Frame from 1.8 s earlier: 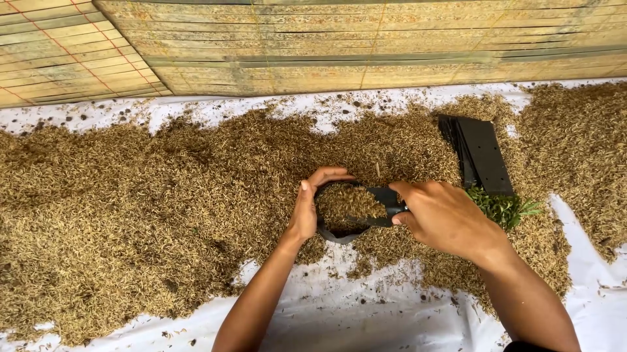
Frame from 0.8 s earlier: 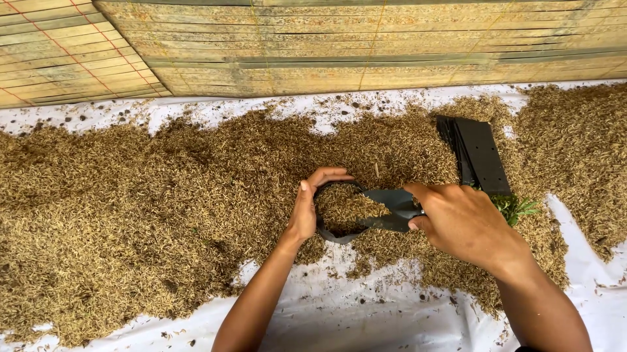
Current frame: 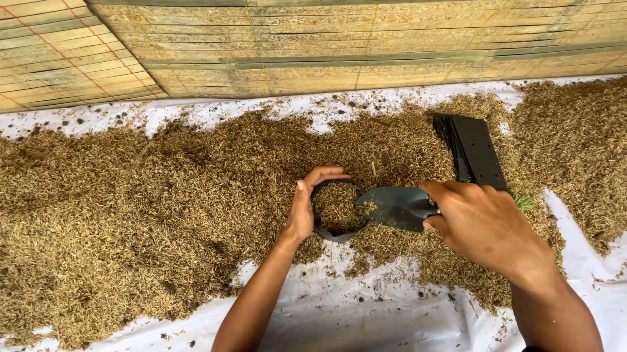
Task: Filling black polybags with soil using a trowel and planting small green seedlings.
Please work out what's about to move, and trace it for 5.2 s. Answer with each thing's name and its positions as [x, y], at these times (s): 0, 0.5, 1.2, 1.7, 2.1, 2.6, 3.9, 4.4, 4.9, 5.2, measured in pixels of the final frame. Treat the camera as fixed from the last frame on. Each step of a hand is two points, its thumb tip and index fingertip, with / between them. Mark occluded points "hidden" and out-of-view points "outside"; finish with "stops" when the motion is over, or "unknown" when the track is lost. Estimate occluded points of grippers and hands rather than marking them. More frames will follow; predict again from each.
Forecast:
black hand trowel: [411, 208] [416, 152] [342, 155] [403, 166] [395, 203] [393, 190] [382, 172] [363, 198] [345, 185] [342, 180]
left hand: [300, 188]/[342, 172] [294, 178]/[341, 171] [294, 180]/[343, 173] [294, 180]/[338, 178] [297, 179]/[342, 173] [299, 179]/[343, 172] [297, 179]/[345, 172] [298, 180]/[346, 172] [293, 179]/[339, 170] [300, 173]/[348, 169]
right hand: [442, 212]/[430, 192] [436, 165]/[435, 143] [356, 164]/[347, 144] [424, 178]/[414, 147] [415, 213]/[403, 187] [415, 196]/[403, 172] [362, 175]/[359, 169] [348, 204]/[343, 197] [332, 192]/[326, 184] [334, 182]/[328, 178]

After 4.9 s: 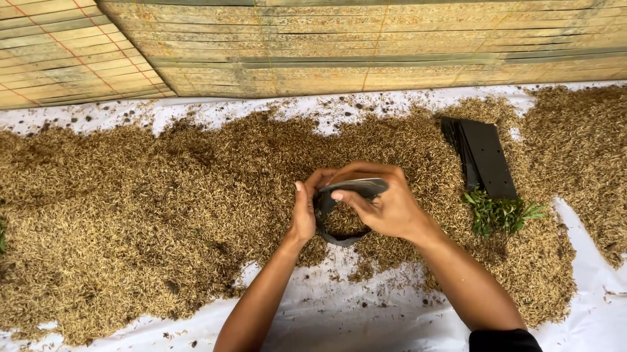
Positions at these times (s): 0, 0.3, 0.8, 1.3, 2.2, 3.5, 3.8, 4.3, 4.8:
black hand trowel: [350, 188] [347, 182] [372, 176] [384, 193] [359, 204] [356, 141] [360, 150] [344, 148] [365, 145]
left hand: [297, 180]/[344, 172] [305, 174]/[354, 171] [325, 160]/[363, 171] [292, 165]/[344, 160] [299, 210]/[331, 181] [300, 201]/[338, 178] [300, 201]/[337, 179] [298, 201]/[337, 177] [290, 204]/[324, 179]
right hand: [337, 194]/[331, 186] [339, 184]/[333, 180] [365, 181]/[360, 176] [378, 199]/[372, 192] [348, 205]/[342, 200] [366, 141]/[370, 142] [377, 148]/[380, 147] [360, 148]/[364, 149] [380, 140]/[374, 139]

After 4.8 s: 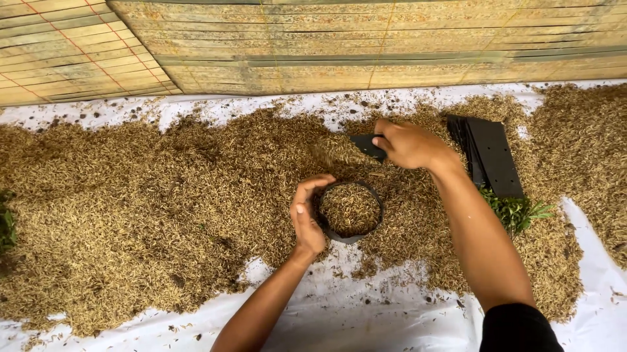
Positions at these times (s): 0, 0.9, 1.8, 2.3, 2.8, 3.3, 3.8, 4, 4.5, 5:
black hand trowel: [370, 146] [388, 201] [378, 196] [379, 202] [366, 190] [379, 205] [375, 205] [373, 211] [371, 210] [366, 206]
left hand: [297, 204]/[330, 179] [307, 198]/[343, 177] [309, 200]/[347, 177] [313, 198]/[354, 181] [316, 202]/[356, 182] [313, 208]/[348, 179] stops
right hand: [385, 141]/[380, 140] [405, 184]/[399, 170] [410, 190]/[405, 188] [413, 193]/[396, 183] [369, 197]/[365, 184] [382, 209]/[374, 202] [379, 210]/[371, 203] [379, 213]/[368, 211] [371, 213]/[359, 209] [372, 209]/[360, 208]

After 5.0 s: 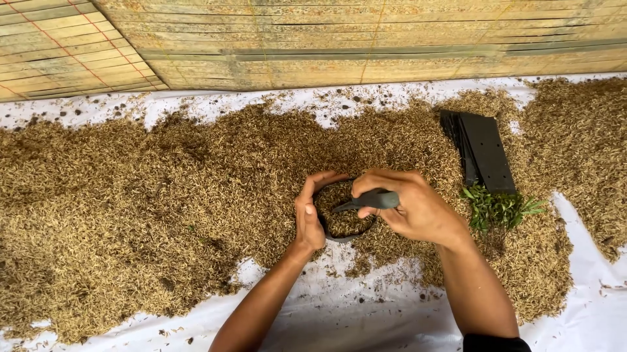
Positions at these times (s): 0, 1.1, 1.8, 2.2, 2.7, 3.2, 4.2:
black hand trowel: [361, 201] [359, 200] [362, 202] [361, 196] [414, 134] [382, 159] [385, 160]
left hand: [306, 205]/[339, 173] [306, 206]/[339, 172] [306, 203]/[339, 173] [305, 203]/[339, 172] [303, 204]/[339, 172] [305, 203]/[340, 173] [450, 228]/[456, 217]
right hand: [367, 205]/[355, 203] [364, 200]/[349, 197] [370, 204]/[355, 201] [372, 198]/[359, 194] [417, 138]/[435, 126] [427, 176]/[428, 164] [480, 219]/[479, 218]

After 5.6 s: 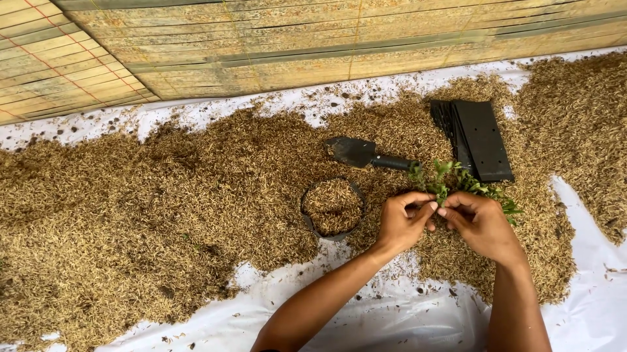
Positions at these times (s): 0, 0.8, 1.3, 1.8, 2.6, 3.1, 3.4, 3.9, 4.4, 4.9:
black hand trowel: [370, 156] [370, 156] [370, 156] [370, 156] [370, 156] [370, 156] [370, 156] [370, 156] [373, 156] [389, 147]
small green seedling: [431, 182] [429, 186] [411, 174] [412, 184] [323, 158] [317, 160] [330, 168] [331, 165] [331, 170] [342, 182]
left hand: [433, 211]/[437, 201] [431, 208]/[433, 201] [424, 204]/[424, 195] [420, 222]/[423, 212] [337, 189]/[340, 181] [331, 188]/[331, 184] [333, 186]/[333, 183] [328, 186]/[328, 183] [322, 183]/[325, 182] [329, 200]/[332, 190]
right hand: [446, 216]/[442, 219] [438, 219]/[434, 216] [447, 214]/[444, 215] [445, 212]/[443, 211] [446, 220]/[431, 217] [421, 221]/[413, 207] [342, 202]/[336, 186] [335, 206]/[331, 192] [400, 165]/[399, 153] [426, 140]/[437, 131]

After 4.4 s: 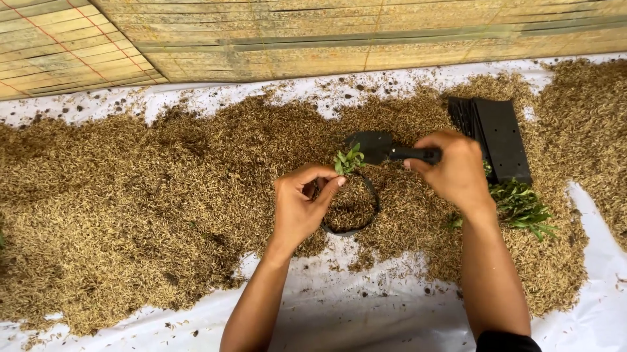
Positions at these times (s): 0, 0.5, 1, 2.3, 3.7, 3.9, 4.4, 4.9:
black hand trowel: [388, 151] [410, 141] [423, 192] [386, 213] [371, 179] [370, 182] [402, 182] [397, 185]
small green seedling: [348, 162] [359, 176] [353, 187] [352, 184] [354, 203] [354, 201] [352, 193] [354, 187]
left hand: [338, 176]/[340, 175] [344, 193]/[348, 183] [338, 194]/[344, 188] [339, 198]/[339, 197] [339, 205]/[339, 210] [338, 204]/[339, 208] [340, 203]/[339, 202] [330, 209]/[328, 198]
right hand: [416, 161]/[415, 148] [451, 136]/[465, 128] [480, 194]/[493, 188] [403, 240]/[402, 229] [393, 183]/[393, 171] [389, 183]/[387, 170] [416, 170]/[427, 168] [411, 177]/[421, 173]

